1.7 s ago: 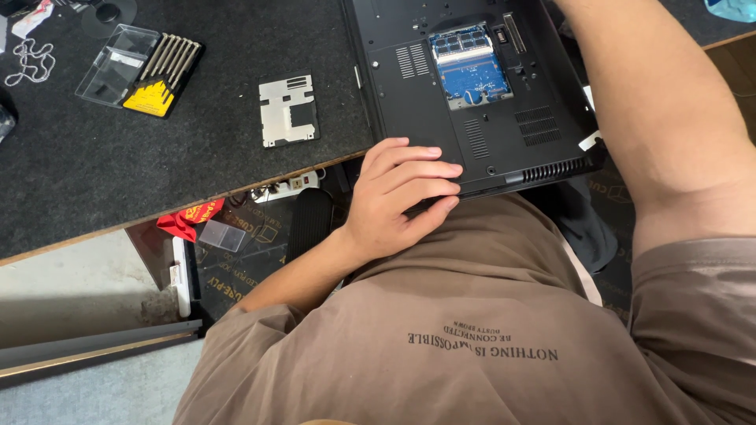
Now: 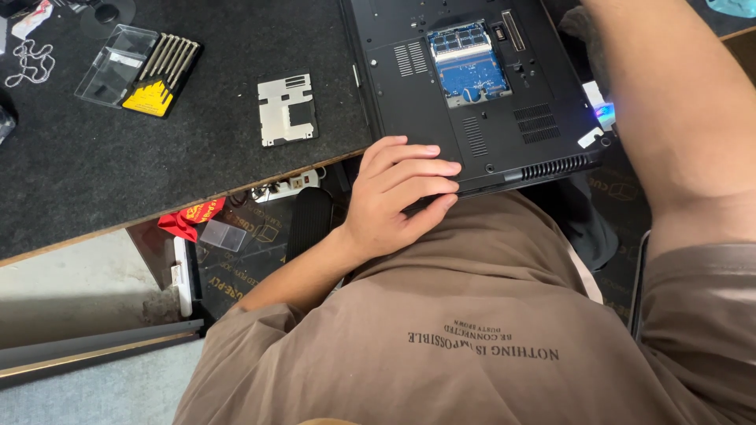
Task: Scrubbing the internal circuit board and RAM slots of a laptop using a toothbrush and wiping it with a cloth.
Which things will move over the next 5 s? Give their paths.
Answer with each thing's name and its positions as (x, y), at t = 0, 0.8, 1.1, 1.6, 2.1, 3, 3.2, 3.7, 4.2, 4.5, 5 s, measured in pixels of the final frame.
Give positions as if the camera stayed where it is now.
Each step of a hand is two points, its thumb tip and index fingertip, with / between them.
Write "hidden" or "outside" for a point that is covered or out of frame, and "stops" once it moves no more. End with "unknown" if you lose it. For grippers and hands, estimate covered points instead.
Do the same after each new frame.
black laptop: (470, 78) (471, 77) (472, 78) (472, 80) (473, 79) (476, 80) (477, 78) (475, 80) (482, 79) stops
white and pink toothbrush: hidden (614, 9) (634, 14) (663, 19) (667, 30) (531, 32) (528, 30) (546, 37) (491, 78) (484, 87) (491, 81)
left hand: (458, 195)/(454, 191) (451, 187)/(452, 191) (451, 187)/(452, 191) (451, 188)/(454, 192) (445, 185)/(448, 188) (445, 186)/(446, 189) (445, 185)/(446, 187) (445, 186)/(446, 188) (490, 242)/(494, 232) (488, 239)/(494, 230) (483, 232)/(496, 220)

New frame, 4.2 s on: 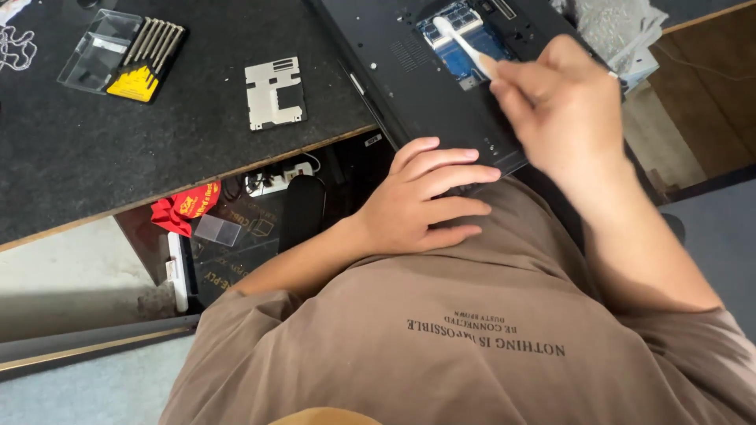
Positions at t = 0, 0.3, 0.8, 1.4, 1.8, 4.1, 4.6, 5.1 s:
black laptop: (470, 59) (475, 59) (472, 58) (476, 60) (469, 63) (467, 76) stops
white and pink toothbrush: (480, 59) (473, 68) (480, 62) (463, 71) (501, 57) hidden hidden hidden
left hand: (480, 224)/(484, 213) (477, 220)/(483, 211) (472, 214)/(486, 201) (468, 203)/(485, 200) (466, 203)/(484, 203) (474, 286)/(519, 273) outside (469, 333)/(460, 318)
right hand: (510, 73)/(503, 58) (506, 86)/(496, 66) (497, 84)/(485, 59) (483, 96)/(464, 65) (525, 62)/(525, 56) outside/(613, 11) (617, 1)/(605, 10) (635, 21)/(654, 57)

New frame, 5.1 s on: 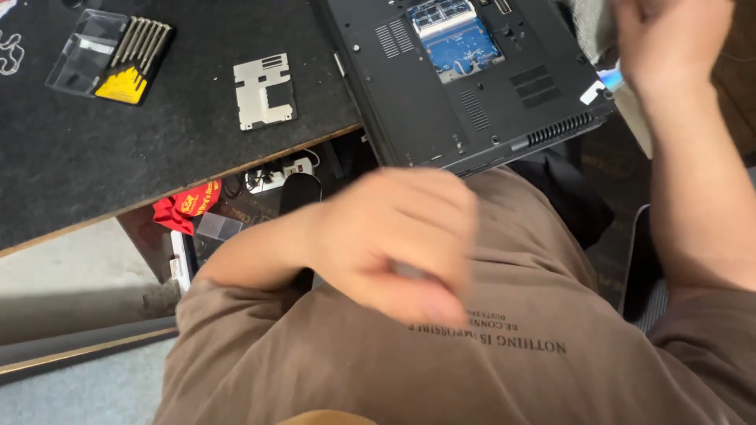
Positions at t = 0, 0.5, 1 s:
left hand: (456, 309)/(450, 296) (171, 63)/(189, 100) (5, 34)/(25, 63)
right hand: outside/(655, 26) outside (641, 5)/outside

